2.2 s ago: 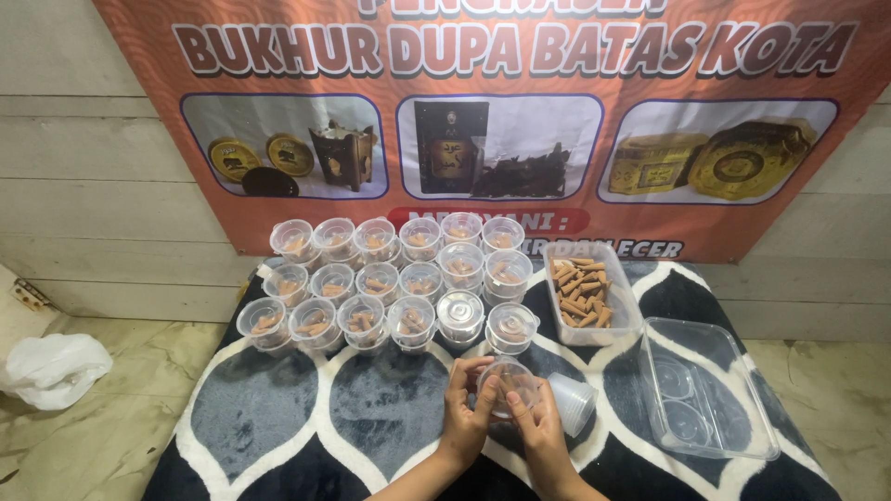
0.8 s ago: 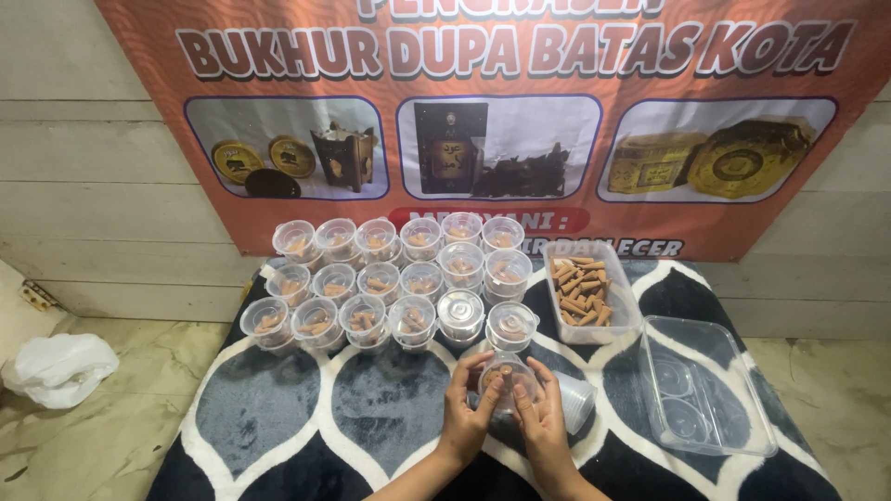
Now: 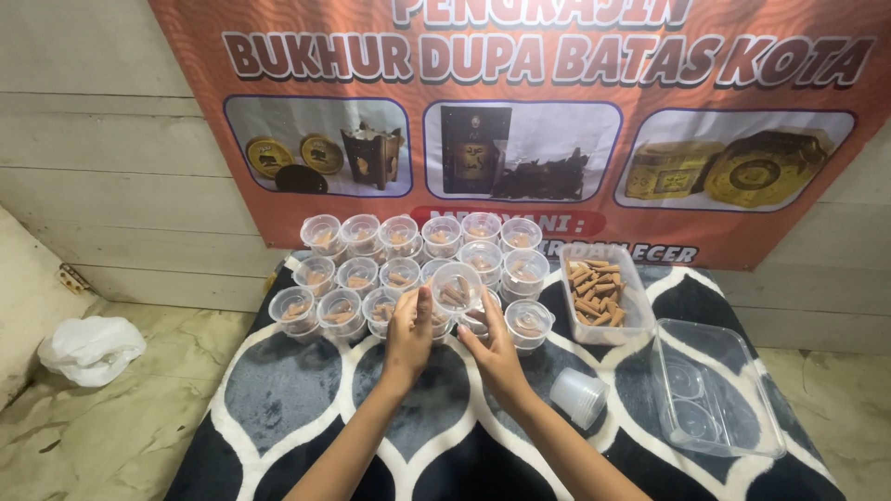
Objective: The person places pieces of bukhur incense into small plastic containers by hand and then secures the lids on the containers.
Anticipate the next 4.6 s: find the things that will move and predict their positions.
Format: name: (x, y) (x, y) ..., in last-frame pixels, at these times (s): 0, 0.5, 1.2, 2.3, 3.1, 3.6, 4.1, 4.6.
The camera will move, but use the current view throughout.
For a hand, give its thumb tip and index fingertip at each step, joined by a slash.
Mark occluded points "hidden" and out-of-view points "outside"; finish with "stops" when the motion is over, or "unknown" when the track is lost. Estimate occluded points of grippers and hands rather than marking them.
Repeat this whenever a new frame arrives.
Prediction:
small lidded plastic cup of incense: (455, 289) (432, 262) stops
small clear plastic cup: hidden hidden hidden (568, 398) (544, 387) (530, 394) (534, 402) (533, 401)
stack of empty clear plastic cups: (578, 397) (578, 397) (578, 397) (583, 394) (575, 380) (601, 371) stops
left hand: (424, 286)/(440, 287) (409, 261)/(410, 258) (419, 258)/(411, 255) (573, 410)/(572, 371) (542, 410)/(543, 367) (532, 425)/(521, 371) (529, 429)/(528, 378) (528, 428)/(527, 377)
right hand: (460, 328)/(485, 287) (436, 298)/(454, 265) (444, 292)/(456, 267) (576, 382)/(605, 386) (590, 374)/(607, 391) (610, 371)/(623, 361) (583, 315)/(599, 314) (589, 307)/(583, 318)

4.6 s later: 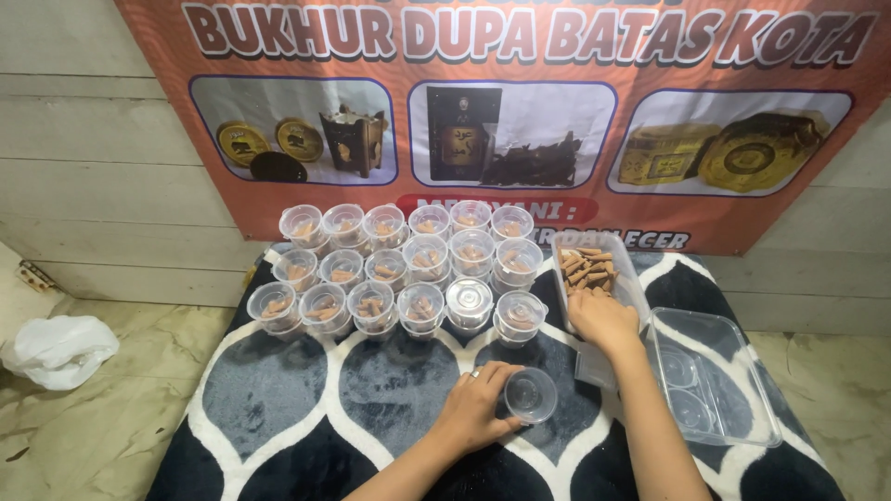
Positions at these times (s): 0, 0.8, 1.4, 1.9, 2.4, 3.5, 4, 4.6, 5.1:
small clear plastic cup: (529, 395) (528, 393) (517, 382) stops
brown incense cone: hidden hidden (539, 363) (511, 393) stops
left hand: (524, 423)/(522, 371) (526, 421)/(521, 367) (524, 411)/(508, 365) stops
right hand: (584, 297)/(577, 308) (581, 283)/(581, 325) (540, 350)/(542, 386) (507, 384)/(548, 408) (505, 387)/(546, 410) outside/(528, 491) (578, 354)/(576, 355) (580, 294)/(578, 316) (585, 291)/(585, 313)

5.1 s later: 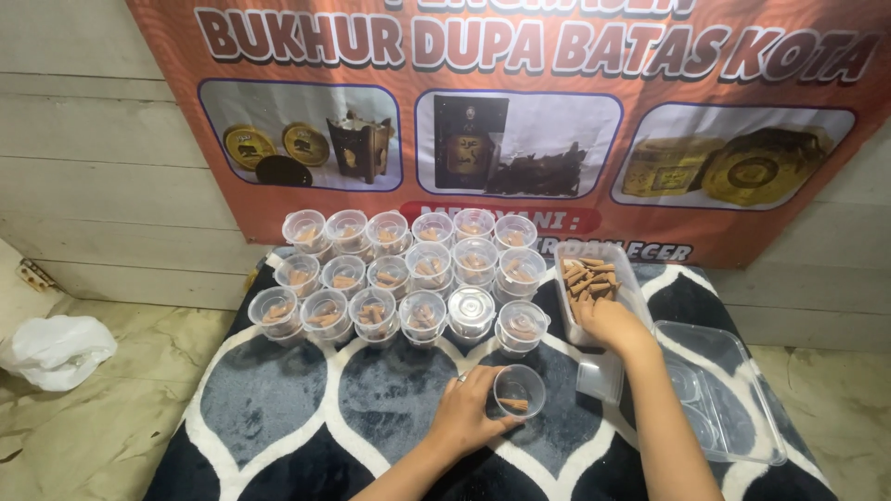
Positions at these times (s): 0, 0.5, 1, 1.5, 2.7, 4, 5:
brown incense cone: hidden hidden hidden (570, 317) (515, 390) stops
right hand: (587, 303)/(587, 325) (575, 298)/(584, 303) (577, 312)/(602, 331) (582, 325)/(572, 320) (585, 307)/(582, 318) (527, 382)/(526, 380) (579, 303)/(585, 350)

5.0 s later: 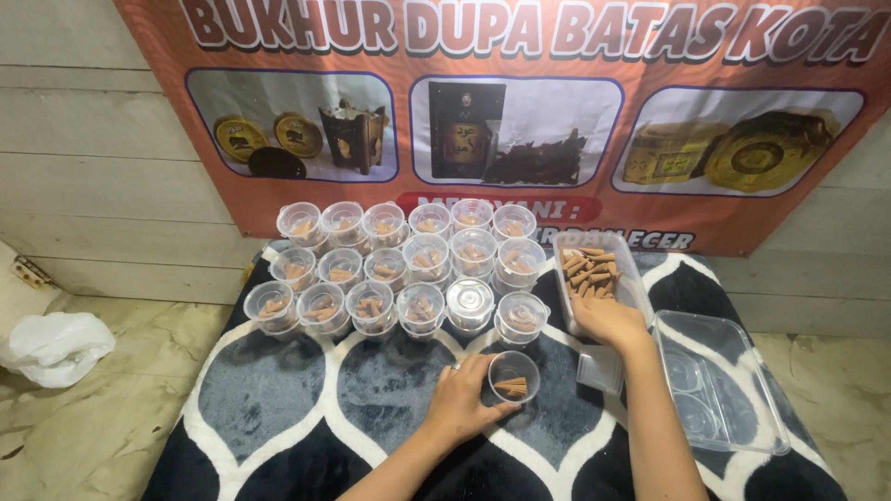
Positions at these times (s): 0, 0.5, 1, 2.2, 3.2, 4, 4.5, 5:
round clear plastic lid: (681, 372) (681, 372) (681, 372) (681, 372) (681, 372) (690, 377) (696, 368) (521, 384)
brown incense cone: hidden hidden (578, 323) (507, 376) (507, 376) (507, 376) (507, 376) hidden
right hand: (579, 293)/(585, 340) (571, 300)/(597, 321) (577, 329)/(579, 324) (584, 315)/(568, 315) (580, 316)/(566, 303) (695, 363)/(701, 359) (709, 362)/(702, 362) (542, 368)/(540, 366)

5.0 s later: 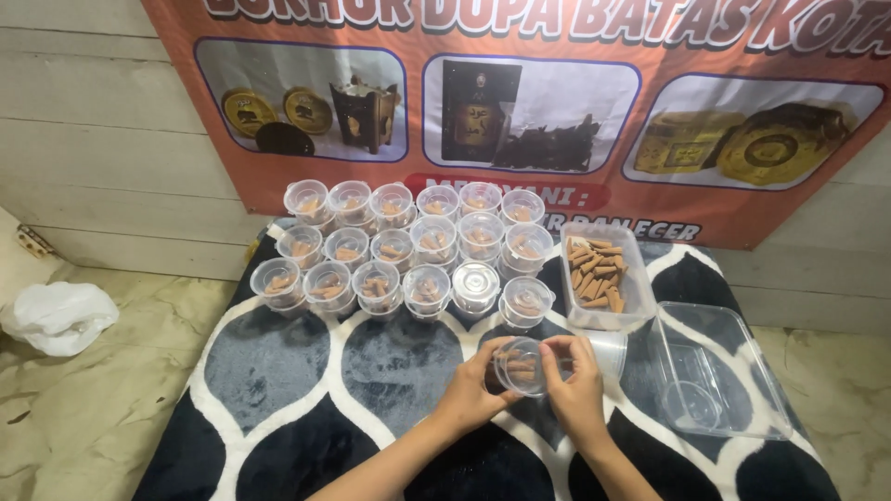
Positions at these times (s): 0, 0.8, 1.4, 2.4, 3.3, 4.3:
small clear plastic cup: (518, 369) (510, 377) (506, 367) (520, 386) (426, 275) (387, 237)
round clear plastic lid: (522, 365) (510, 372) (506, 362) (521, 380) (426, 270) (388, 229)
left hand: (521, 396)/(516, 343) (502, 355)/(510, 342) (499, 354)/(493, 328) (517, 373)/(515, 350) (394, 263)/(399, 262) (366, 217)/(355, 225)
right hand: (544, 350)/(542, 348) (522, 363)/(514, 346) (527, 361)/(525, 361) (526, 380)/(520, 353) (431, 274)/(438, 268) (384, 256)/(413, 234)

